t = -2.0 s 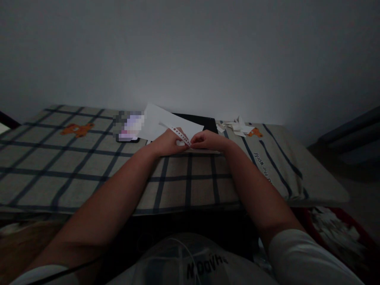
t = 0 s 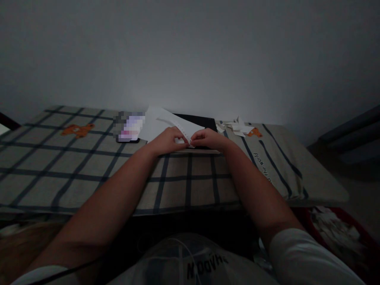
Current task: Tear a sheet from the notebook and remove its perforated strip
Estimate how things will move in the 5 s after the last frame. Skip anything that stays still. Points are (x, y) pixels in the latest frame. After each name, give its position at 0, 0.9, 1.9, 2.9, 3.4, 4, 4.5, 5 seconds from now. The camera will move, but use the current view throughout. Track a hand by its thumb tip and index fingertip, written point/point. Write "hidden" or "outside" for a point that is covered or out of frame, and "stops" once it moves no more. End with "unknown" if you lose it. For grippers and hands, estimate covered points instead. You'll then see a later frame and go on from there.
white notebook sheet: (168, 124) (171, 130) (182, 125) stops
perforated paper strip: (184, 135) (190, 123) (193, 122) (193, 133) stops
left hand: (189, 146)/(191, 144) (198, 150)/(200, 150) (191, 134)/(192, 134) (193, 138)/(192, 140) (190, 131)/(188, 132) (193, 135)/(191, 136) (190, 133)/(188, 134) (191, 137)/(191, 131)
right hand: (191, 145)/(191, 146) (192, 134)/(195, 135) (195, 129)/(196, 131) (196, 127)/(191, 118) (198, 122)/(195, 119) (202, 117)/(203, 114) (197, 120)/(196, 118) (199, 120)/(198, 118)

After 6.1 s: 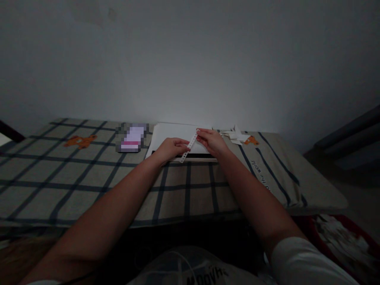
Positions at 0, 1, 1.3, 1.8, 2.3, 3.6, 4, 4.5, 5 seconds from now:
perforated paper strip: (190, 145) (188, 147) (188, 149) (183, 147) (181, 139) (183, 141) (183, 140) (182, 140) (187, 147)
left hand: (191, 150)/(191, 147) (189, 147)/(188, 149) (189, 147)/(188, 149) (182, 137)/(182, 137) (180, 132)/(180, 133) (182, 134)/(179, 130) (182, 135)/(179, 132) (181, 134)/(179, 132) (187, 141)/(185, 137)
right hand: (196, 132)/(197, 131) (195, 132)/(196, 132) (195, 131)/(195, 131) (186, 145)/(184, 144) (184, 148)/(182, 147) (185, 146)/(185, 148) (186, 145)/(186, 150) (186, 146)/(186, 151) (187, 141)/(187, 144)

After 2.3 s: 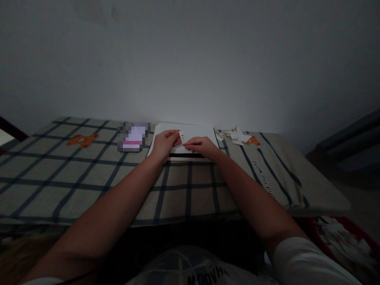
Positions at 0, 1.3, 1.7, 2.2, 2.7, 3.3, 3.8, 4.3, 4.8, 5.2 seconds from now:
perforated paper strip: (182, 139) (184, 140) (184, 140) (184, 140) (188, 147) (189, 149) (191, 148) (190, 142) stops
left hand: (181, 132)/(181, 133) (183, 134)/(180, 130) (183, 134)/(181, 132) (182, 134)/(181, 132) (189, 140)/(186, 137) (188, 141)/(187, 142) (190, 143)/(189, 144) (190, 145)/(189, 147) stops
right hand: (186, 148)/(183, 147) (186, 146)/(186, 148) (187, 145)/(187, 150) (187, 145)/(187, 151) (188, 141)/(188, 143) (189, 142)/(190, 143) (191, 138)/(192, 140) (191, 135)/(192, 136) stops

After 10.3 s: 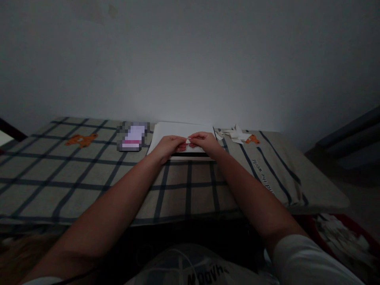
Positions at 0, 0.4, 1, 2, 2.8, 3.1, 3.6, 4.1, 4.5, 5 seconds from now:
white notebook sheet: (183, 135) (183, 135) (183, 135) (183, 135) (183, 135) (183, 135) (183, 135) (186, 134) (186, 132) (185, 124)
perforated paper strip: (188, 142) (188, 140) (187, 140) (188, 142) (209, 130) (219, 133) hidden hidden hidden hidden
left hand: (189, 139)/(187, 141) (190, 141)/(188, 142) (189, 141)/(187, 139) (188, 139)/(187, 141) (188, 139)/(187, 137) (189, 146)/(190, 143) (189, 152)/(189, 149) (185, 142)/(185, 145) (182, 137)/(180, 139) (173, 130)/(166, 114)
right hand: (188, 141)/(188, 139) (189, 140)/(187, 136) (188, 139)/(188, 140) (188, 139)/(190, 141) (209, 130)/(208, 129) (224, 134)/(221, 134) (224, 137)/(222, 137) (212, 125)/(211, 130) (211, 126)/(211, 128) (213, 121)/(213, 122)

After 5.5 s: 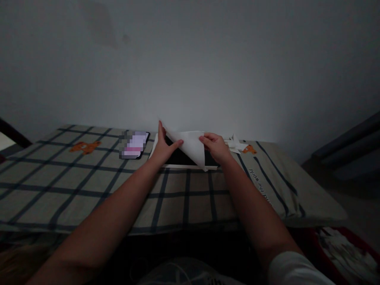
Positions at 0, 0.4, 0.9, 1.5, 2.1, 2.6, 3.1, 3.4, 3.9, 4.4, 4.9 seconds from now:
white notebook sheet: (187, 145) (186, 142) (187, 151) (187, 161) (187, 160) (187, 158) (187, 158) (187, 160) (190, 157) (189, 158) (190, 155)
left hand: (183, 142)/(160, 119) (184, 142)/(165, 120) (177, 135)/(176, 133) (181, 142)/(180, 141) (180, 142)/(179, 142) (176, 136)/(177, 140) (176, 138)/(176, 141) (177, 140)/(175, 143) (174, 136)/(175, 138) (171, 138)/(171, 137) (178, 143)/(175, 145)
right hand: (199, 138)/(197, 138) (199, 136)/(197, 137) (207, 131)/(203, 135) (197, 141)/(198, 143) (201, 138)/(200, 138) (202, 137)/(202, 139) (201, 139)/(201, 141) (201, 139)/(201, 140) (202, 138)/(200, 138) (201, 139)/(199, 138) (204, 137)/(203, 136)

